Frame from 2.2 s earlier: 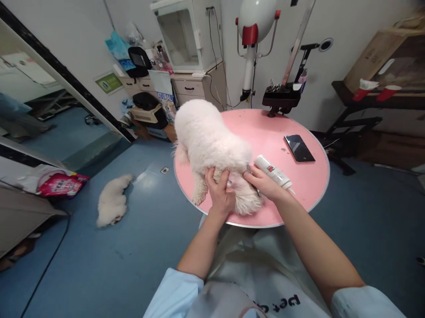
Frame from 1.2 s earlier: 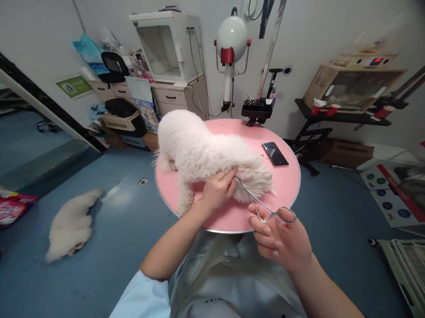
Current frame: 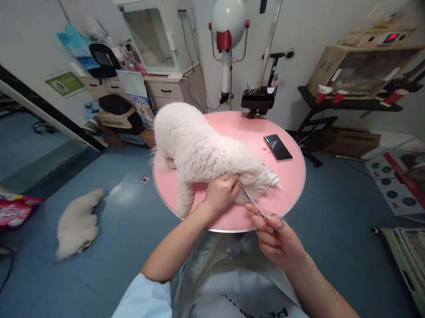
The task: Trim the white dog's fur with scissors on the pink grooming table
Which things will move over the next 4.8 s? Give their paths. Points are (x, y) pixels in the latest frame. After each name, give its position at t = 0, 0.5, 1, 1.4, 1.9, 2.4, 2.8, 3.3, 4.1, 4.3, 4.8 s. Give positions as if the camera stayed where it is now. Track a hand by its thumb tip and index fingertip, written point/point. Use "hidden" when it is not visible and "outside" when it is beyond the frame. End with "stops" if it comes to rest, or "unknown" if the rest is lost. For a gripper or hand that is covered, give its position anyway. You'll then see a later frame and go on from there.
silver scissors: (258, 208) (258, 205) (253, 208) (256, 209) (252, 210) (256, 203) (268, 215) (258, 210) (240, 145) (230, 160) (240, 185)
fluffy white dog: (204, 155) (201, 152) (198, 150) (198, 149) (197, 150) (202, 151) (206, 154) (205, 158) (195, 158) (191, 167) (191, 165)
left hand: (236, 182)/(239, 176) (234, 182)/(236, 176) (232, 185)/(234, 184) (232, 186)/(235, 181) (232, 186)/(234, 185) (237, 179)/(240, 175) (241, 178)/(244, 180) (240, 186)/(238, 189) (177, 191)/(179, 200) (147, 209)/(152, 201) (214, 208)/(212, 186)
right hand: (267, 220)/(251, 209) (268, 206)/(249, 205) (259, 216)/(244, 206) (267, 216)/(249, 211) (257, 219)/(243, 208) (260, 210)/(245, 199) (275, 228)/(259, 210) (280, 227)/(246, 215) (231, 151)/(224, 158) (224, 167)/(220, 170) unknown

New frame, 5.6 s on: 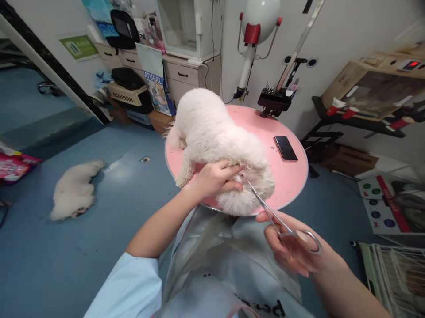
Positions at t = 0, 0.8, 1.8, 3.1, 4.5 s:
silver scissors: (279, 220) (264, 208) (272, 211) (272, 211) (272, 207)
left hand: (243, 189)/(242, 167) (247, 187)/(243, 165) (251, 190)/(245, 170) (240, 176)/(247, 170) (246, 179)/(250, 172)
right hand: (299, 234)/(264, 217) (275, 217)/(252, 201) (286, 220)/(260, 206) (287, 218)/(261, 209) (285, 214)/(261, 206)

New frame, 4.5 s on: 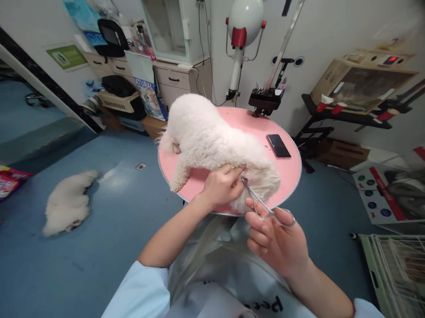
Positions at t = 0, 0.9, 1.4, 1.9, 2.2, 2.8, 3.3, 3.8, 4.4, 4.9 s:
silver scissors: (264, 205) (269, 205) (269, 208) (266, 208) (257, 212) (259, 209) (263, 209) (268, 199) (269, 199) (275, 196)
left hand: (239, 179)/(243, 172) (238, 178)/(244, 170) (237, 178)/(243, 170) (236, 177)/(242, 170) (236, 178)/(242, 170) (238, 177)/(244, 169) (238, 177)/(244, 169) (240, 176)/(244, 167) (243, 172)/(246, 162) (247, 169)/(252, 161)
right hand: (276, 212)/(253, 205) (285, 210)/(261, 205) (282, 216)/(259, 206) (280, 218)/(256, 210) (256, 220)/(245, 208) (254, 225)/(249, 209) (257, 220)/(251, 208) (279, 200)/(257, 199) (274, 205)/(257, 196) (288, 199)/(263, 197)

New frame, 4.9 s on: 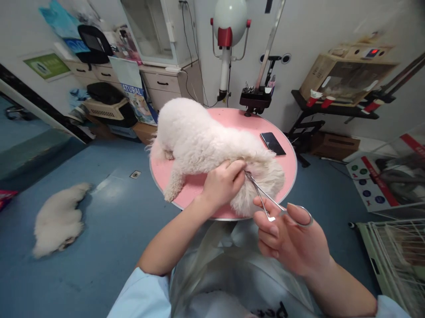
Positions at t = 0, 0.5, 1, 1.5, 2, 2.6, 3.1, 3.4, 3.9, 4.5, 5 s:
silver scissors: (271, 201) (276, 206) (269, 204) (271, 206) (281, 221) (278, 220) (279, 224) (273, 220) (272, 220) (278, 216) (275, 218)
left hand: (241, 172)/(245, 164) (248, 183)/(246, 167) (241, 175)/(246, 167) (243, 175)/(247, 162) (252, 186)/(249, 168) (252, 187)/(248, 169) (251, 188)/(248, 170) (251, 187)/(249, 170) (250, 187)/(248, 170) stops
right hand: (285, 204)/(259, 203) (291, 213)/(267, 206) (281, 211)/(260, 204) (284, 213)/(261, 206) (291, 228)/(267, 216) (283, 227)/(264, 219) (288, 235)/(265, 224) (280, 234)/(261, 219) (279, 233)/(261, 219) (290, 225)/(267, 215) (283, 230)/(264, 219)

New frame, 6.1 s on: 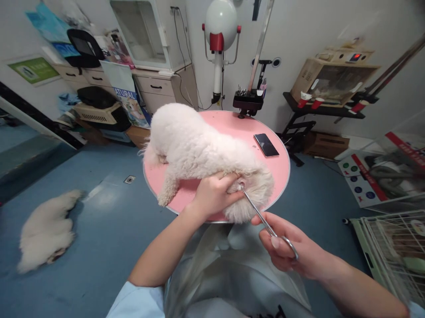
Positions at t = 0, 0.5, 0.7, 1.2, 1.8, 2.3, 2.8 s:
silver scissors: (268, 226) (270, 226) (265, 219) (266, 215) (271, 214) (257, 196) (267, 131)
fluffy white dog: (201, 153) (201, 153) (202, 155) (202, 151) (202, 152) (209, 154) (209, 148)
left hand: (243, 191)/(239, 177) (244, 193)/(239, 178) (243, 193)/(238, 178) (243, 190)/(238, 180) (245, 184)/(240, 176) (239, 177)/(238, 181) (224, 168)/(226, 177)
right hand: (272, 237)/(254, 225) (273, 236)/(257, 226) (269, 232)/(256, 224) (268, 228)/(254, 219) (274, 226)/(258, 213) (280, 209)/(248, 205) (261, 143)/(258, 127)

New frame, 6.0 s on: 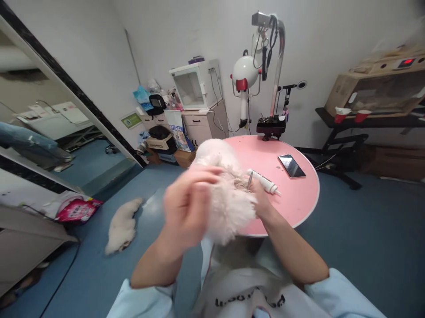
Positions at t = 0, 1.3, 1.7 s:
silver scissors: (250, 181) (254, 170) (263, 171)
fluffy white dog: (224, 181) (212, 163) (215, 165)
white nozzle bottle: (264, 182) (250, 166) (269, 166)
left hand: (204, 175)/(214, 172) (205, 199)/(211, 177) (207, 197)/(211, 178)
right hand: (232, 188)/(233, 190) (246, 171)/(249, 170) (257, 172)/(260, 176)

